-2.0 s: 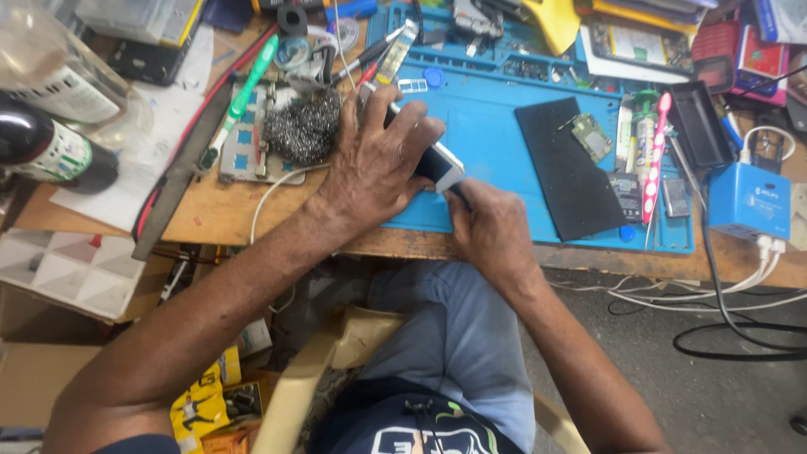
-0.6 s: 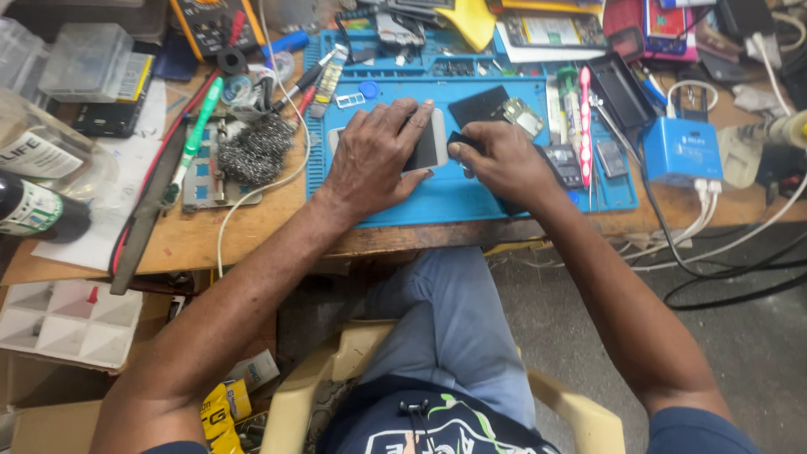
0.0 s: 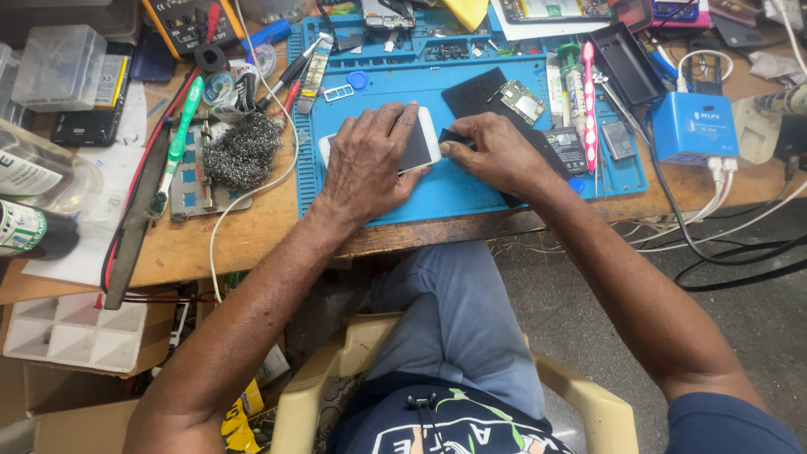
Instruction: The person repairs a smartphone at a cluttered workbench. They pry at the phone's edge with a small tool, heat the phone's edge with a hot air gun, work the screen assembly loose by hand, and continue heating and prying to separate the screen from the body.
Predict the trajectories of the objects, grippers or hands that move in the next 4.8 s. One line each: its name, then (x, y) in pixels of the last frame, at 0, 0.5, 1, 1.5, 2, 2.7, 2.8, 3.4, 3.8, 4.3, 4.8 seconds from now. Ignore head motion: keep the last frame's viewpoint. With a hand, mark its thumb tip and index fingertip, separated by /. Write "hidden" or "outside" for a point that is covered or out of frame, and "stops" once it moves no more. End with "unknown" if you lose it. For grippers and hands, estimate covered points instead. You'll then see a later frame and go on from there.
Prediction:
white smartphone: (393, 141) (393, 141) (391, 138) (419, 104) (426, 109) (424, 107) (426, 103) (431, 112) (432, 114) (437, 111) (442, 106)
thin metal pry card: (450, 137) (449, 139) (446, 137) (463, 76) (472, 95) (470, 97) (469, 94) (484, 101) (454, 99) (447, 91) (448, 88)
left hand: (424, 173)/(411, 104) (425, 171)/(406, 104) (423, 162)/(400, 96) (423, 118)/(397, 37) (415, 127)/(412, 88) (435, 125)/(420, 79) (453, 131)/(424, 71) (464, 117)/(426, 74) (459, 119)/(423, 78) (464, 119)/(425, 76) (468, 117)/(426, 72)
right hand: (444, 148)/(450, 146) (442, 148)/(452, 148) (439, 145)/(453, 160) (458, 84)/(467, 77) (463, 103)/(468, 89) (466, 100)/(463, 88) (463, 100)/(462, 86) (475, 102)/(475, 92) (464, 104)/(460, 85) (463, 101)/(459, 83) (468, 99)/(466, 89)

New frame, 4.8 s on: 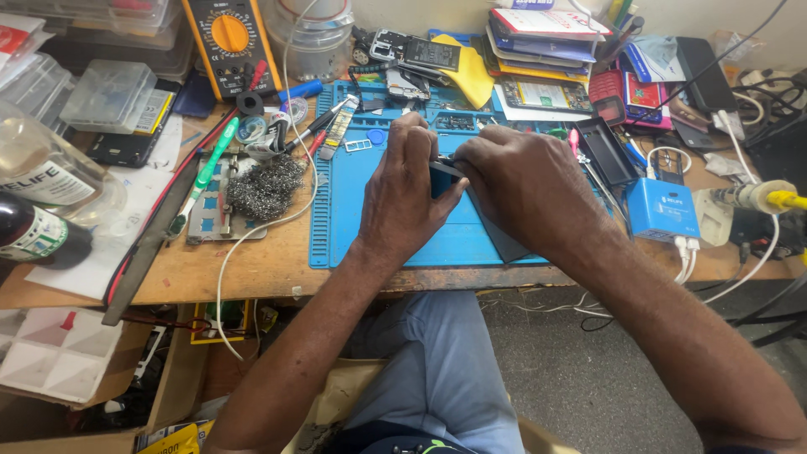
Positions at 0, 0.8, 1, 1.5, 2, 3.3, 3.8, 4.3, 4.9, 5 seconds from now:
white smartphone: (443, 175) (429, 196) (428, 198) (428, 200) (432, 199) (444, 216) (433, 216) (434, 219) (444, 225) (444, 227)
thin metal pry card: (450, 161) (467, 195) (466, 198) (458, 202) (453, 205) (467, 230) (456, 227) (455, 237) (459, 246) (459, 247)
left hand: (464, 187)/(432, 146) (452, 201)/(424, 169) (452, 203)/(424, 170) (452, 207)/(423, 176) (448, 208)/(428, 175) (450, 222)/(436, 198) (445, 220)/(427, 200) (445, 223)/(425, 203) (453, 229)/(437, 208) (452, 229)/(437, 210)
right hand: (467, 173)/(466, 164) (473, 202)/(477, 190) (470, 205)/(472, 193) (463, 209)/(467, 198) (456, 215)/(457, 199) (462, 228)/(472, 226) (457, 232)/(464, 228) (451, 240)/(462, 237) (451, 246)/(468, 244) (451, 246)/(467, 247)

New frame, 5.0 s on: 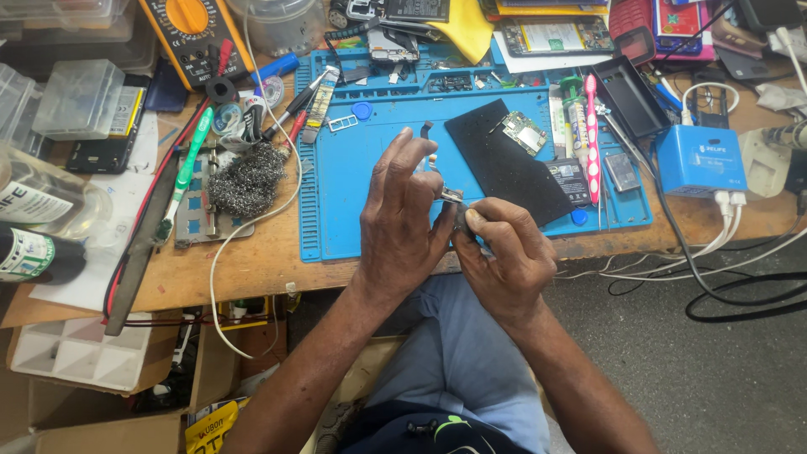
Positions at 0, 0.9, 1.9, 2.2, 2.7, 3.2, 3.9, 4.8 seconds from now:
white smartphone: (448, 201) (425, 169) (415, 129) (418, 130) (416, 138) (401, 150) (399, 143) (440, 167)
thin metal pry card: (465, 221) (459, 171) (437, 158) (436, 165) (456, 124) (451, 165) (449, 162) (469, 182)
left hand: (458, 202)/(437, 183) (433, 180)/(415, 150) (401, 137)/(409, 78) (406, 135)/(411, 81) (406, 142)/(405, 95) (437, 154)/(397, 120) (437, 158)/(398, 130) (467, 194)/(425, 150)
right hand: (458, 220)/(474, 220) (462, 179)/(463, 167) (437, 164)/(437, 162) (435, 172)/(440, 171) (451, 130)/(453, 124) (445, 167)/(450, 159) (450, 173)/(456, 161) (473, 191)/(478, 175)

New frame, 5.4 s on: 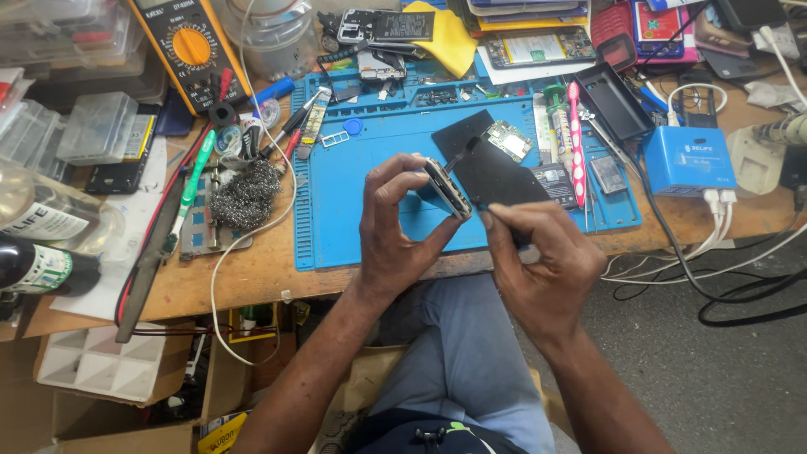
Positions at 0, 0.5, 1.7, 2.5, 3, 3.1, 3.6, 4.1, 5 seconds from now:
white smartphone: (443, 190) (452, 203) (461, 205) (469, 204) (469, 200) (470, 199) (486, 186) (448, 185) (399, 149)
thin metal pry card: (507, 230) (483, 227) (484, 213) (477, 191) (467, 180) (467, 178) (514, 158) (486, 163) (501, 175)
left hand: (462, 217)/(422, 177) (482, 259)/(467, 241) (439, 214)/(432, 162) (451, 219)/(453, 164) (455, 219)/(460, 164) (455, 218)/(461, 163) (445, 194)/(424, 142) (401, 166)/(468, 166) (360, 134)/(413, 139)
right hand: (488, 213)/(494, 205) (486, 230)/(493, 225) (475, 215)/(479, 209) (479, 192)/(483, 190) (473, 183)/(479, 182) (473, 182)/(479, 181) (509, 150)/(512, 148) (490, 149)/(487, 148) (482, 184)/(502, 143)

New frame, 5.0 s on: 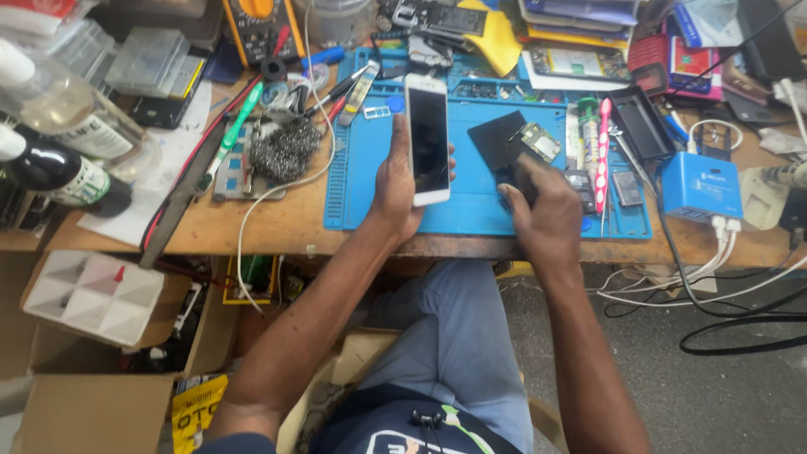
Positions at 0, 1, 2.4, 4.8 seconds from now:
white smartphone: (427, 140) (437, 146) (426, 153) (385, 154)
thin metal pry card: (521, 180) (495, 185) stops
left hand: (394, 118)/(441, 133) (448, 168)/(429, 121) (425, 175)/(418, 127) (415, 179)/(408, 122)
right hand: (500, 187)/(526, 151) (444, 209)/(446, 164) (431, 204)/(448, 157) outside

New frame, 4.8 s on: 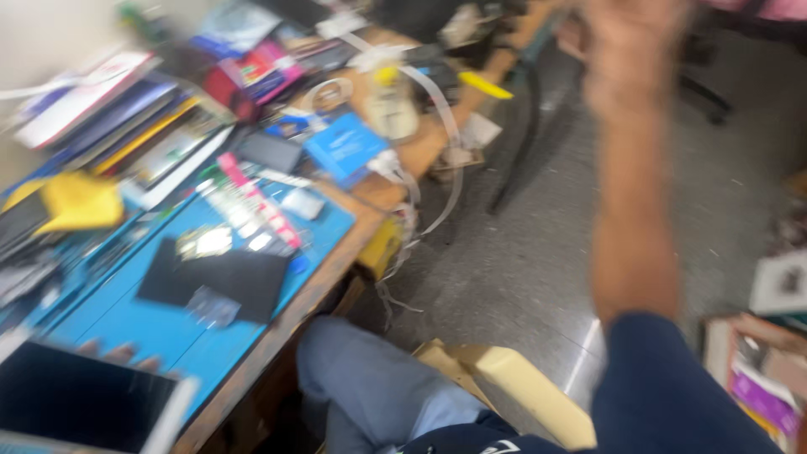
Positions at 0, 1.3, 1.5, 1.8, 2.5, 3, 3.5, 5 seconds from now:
white smartphone: (86, 399) (152, 348) (155, 351) (160, 356) (162, 355) (161, 356) stops
black hot air gun: hidden (296, 183) (252, 245) (226, 251) stops
left hand: (134, 389)/(92, 335) (156, 389)/(168, 320) (153, 386)/(174, 325) (157, 393)/(176, 328) (159, 395)/(177, 326) (156, 396)/(173, 326) (157, 399)/(172, 326) (163, 403)/(171, 332)
right hand: outside (357, 188)/(345, 167) (294, 232)/(301, 198) (257, 240)/(270, 198) (257, 238)/(269, 196) (255, 244)/(267, 200) (255, 233)/(268, 191) (255, 236)/(269, 199)

